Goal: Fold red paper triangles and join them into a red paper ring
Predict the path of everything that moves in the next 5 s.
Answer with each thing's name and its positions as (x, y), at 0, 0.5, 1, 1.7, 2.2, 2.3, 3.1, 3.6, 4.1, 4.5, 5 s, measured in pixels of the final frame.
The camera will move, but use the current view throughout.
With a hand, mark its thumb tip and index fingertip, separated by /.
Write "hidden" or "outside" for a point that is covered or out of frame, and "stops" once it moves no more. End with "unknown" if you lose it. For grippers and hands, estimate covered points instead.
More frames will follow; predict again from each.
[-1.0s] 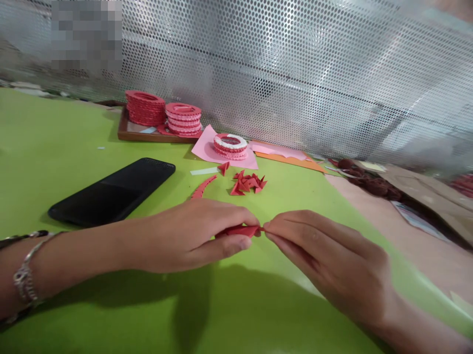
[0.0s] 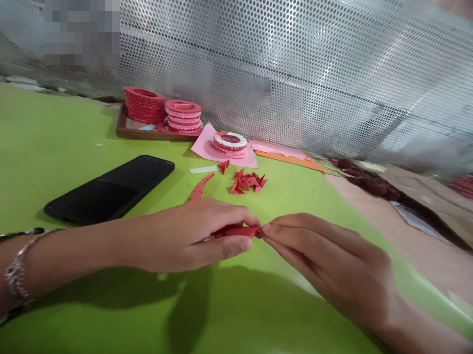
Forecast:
curved chain of red paper triangles: (235, 231) (239, 242) (238, 253) (239, 263) (237, 244) (232, 231) (228, 238) stops
folded red paper triangle: (259, 232) (262, 245) (258, 252) hidden hidden hidden hidden hidden hidden hidden hidden
folded red paper triangle: hidden hidden hidden (261, 191) (266, 194) (261, 199) (248, 219) (250, 222) (251, 217) (256, 218) (257, 224)
left hand: (252, 239)/(254, 244) (251, 258)/(234, 253) (249, 266)/(230, 261) (234, 269)/(229, 266) (235, 258)/(233, 248) (241, 255)/(235, 232) (241, 212)/(250, 215) (246, 221)/(257, 218) (241, 208)/(252, 209) (250, 220)/(256, 220) (245, 224)/(230, 238)
right hand: (278, 244)/(263, 242) (262, 260)/(255, 242) (253, 265)/(259, 255) (263, 199)/(256, 193) (269, 195)/(265, 189) (266, 202)/(263, 192) (254, 223)/(247, 197) (257, 219)/(255, 228) (251, 226)/(240, 215) (260, 220)/(253, 226) (252, 223)/(249, 231)

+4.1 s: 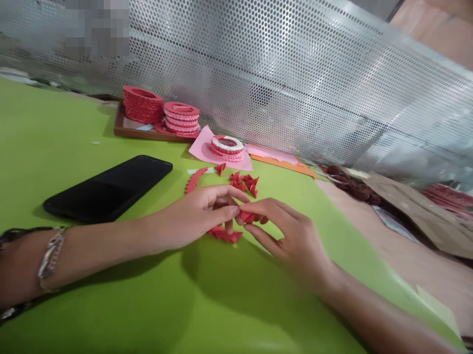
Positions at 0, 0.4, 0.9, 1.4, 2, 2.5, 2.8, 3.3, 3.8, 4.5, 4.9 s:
curved chain of red paper triangles: (222, 234) (222, 234) (222, 234) (232, 233) (229, 226) (230, 227) (229, 226) (230, 224) (235, 225) (234, 241) (229, 252)
folded red paper triangle: (246, 216) (251, 218) (252, 223) (265, 216) (269, 229) (267, 229) (267, 227) (260, 223) (265, 227) hidden hidden
left hand: (237, 208)/(247, 209) (245, 219)/(250, 220) (240, 223)/(225, 236) (236, 238)/(238, 240) (245, 237)/(257, 235) (247, 238)/(262, 233) (247, 237)/(262, 229) (248, 233)/(260, 224) (247, 234)/(257, 229) (246, 255)/(254, 249) (240, 271)/(242, 248)
right hand: (246, 225)/(236, 214) (255, 219)/(248, 224) (247, 222)/(244, 230) (265, 216)/(260, 219) (280, 231)/(272, 233) (278, 230)/(270, 235) (278, 230)/(267, 237) (281, 234)/(260, 234) (261, 233)/(253, 218) (259, 221)/(257, 217) (252, 208)/(248, 196)

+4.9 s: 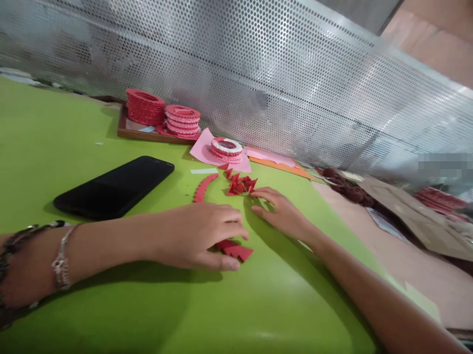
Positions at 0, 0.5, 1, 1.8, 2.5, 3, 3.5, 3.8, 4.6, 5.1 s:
curved chain of red paper triangles: (229, 248) (224, 245) (224, 245) (226, 243) (243, 218) (243, 218) (240, 219) (244, 223) (245, 237) (234, 238)
folded red paper triangle: (253, 194) (248, 215) (249, 218) (267, 204) (271, 224) (264, 219) (256, 220) (264, 226) (255, 240) hidden
left hand: (240, 265)/(241, 245) (244, 222)/(235, 222) (242, 221)/(215, 237) (235, 257)/(232, 248) (248, 223)/(251, 225) (248, 224)/(251, 223) (247, 224)/(246, 225) (245, 229)/(243, 228) (247, 241)/(230, 245) (230, 247)/(226, 245)
right hand: (251, 207)/(246, 197) (267, 219)/(250, 206) (247, 222)/(239, 219) (270, 206)/(262, 206) (276, 226)/(269, 236) (276, 225)/(262, 227) (272, 231)/(258, 230) (260, 240)/(256, 228) (254, 248)/(259, 237) (239, 210)/(237, 191)

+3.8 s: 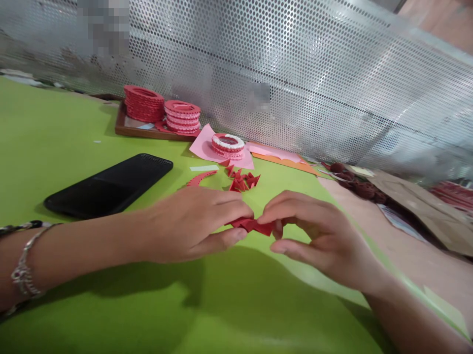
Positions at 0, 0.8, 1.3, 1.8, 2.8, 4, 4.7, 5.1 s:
curved chain of red paper triangles: (244, 224) (245, 239) (235, 239) (233, 237) (209, 227) (209, 227) (235, 209) (239, 213)
folded red paper triangle: (266, 228) (257, 243) hidden hidden hidden hidden hidden hidden
folded red paper triangle: hidden hidden hidden (244, 184) (233, 189) (249, 210) (282, 202) (274, 216)
left hand: (246, 231)/(244, 229) (248, 243)/(230, 246) (231, 248)/(226, 246) (232, 246)/(229, 243) (226, 191)/(224, 205) (243, 228)/(231, 228) (241, 216)/(250, 206) (246, 218)/(257, 213)
right hand: (262, 244)/(258, 230) (255, 252)/(261, 239) (241, 209)/(239, 188) (235, 215)/(234, 187) (259, 199)/(238, 190) (253, 211)/(257, 218) (279, 203)/(277, 206) (279, 215)/(274, 219)

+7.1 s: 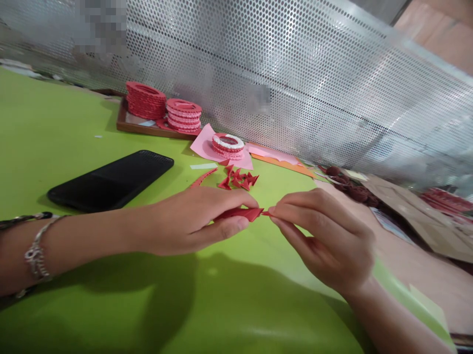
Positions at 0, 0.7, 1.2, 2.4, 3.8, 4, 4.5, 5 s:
curved chain of red paper triangles: (239, 213) (238, 216) (237, 214) (232, 220) (236, 253) (229, 251) (212, 242) (212, 242)
folded red paper triangle: (267, 213) (263, 214) (260, 212) (246, 219) hidden hidden hidden hidden
folded red paper triangle: hidden hidden hidden hidden hidden hidden (240, 193) (244, 207)
left hand: (249, 219)/(255, 222) (248, 223)/(254, 225) (248, 219)/(256, 217) (243, 225)/(240, 228) (234, 263)/(229, 250) (238, 260)/(229, 244) (237, 206)/(217, 218) (246, 215)/(228, 209)
right hand: (275, 216)/(265, 220) (276, 222)/(264, 221) (273, 220)/(263, 220) (262, 227)/(251, 226) (241, 206)/(238, 189) (240, 206)/(239, 188) (264, 206)/(246, 193) (252, 212)/(240, 212)

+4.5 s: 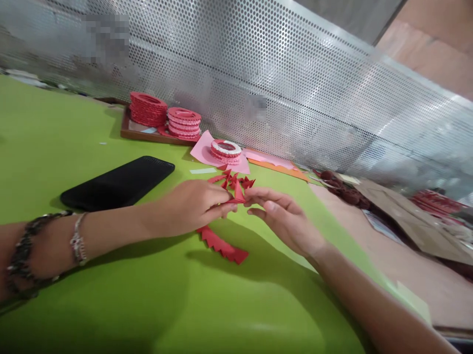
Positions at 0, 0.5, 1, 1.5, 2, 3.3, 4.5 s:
curved chain of red paper triangles: (211, 238) (211, 238) (211, 238) (234, 231) (237, 213) (239, 212) hidden
folded red paper triangle: (238, 195) (241, 208) (246, 208) (275, 199) (269, 218) (262, 214) (256, 214)
left hand: (235, 207)/(216, 218) (243, 215)/(227, 211) (243, 232)/(229, 223) (234, 235)/(244, 236) (241, 219)/(254, 217) (246, 215)/(251, 220) unknown
right hand: (259, 205)/(243, 195) (249, 212)/(238, 212) (255, 208)/(249, 212) (276, 200)/(270, 200) (276, 218)/(270, 223) (273, 224)/(266, 230) (269, 222)/(260, 222)

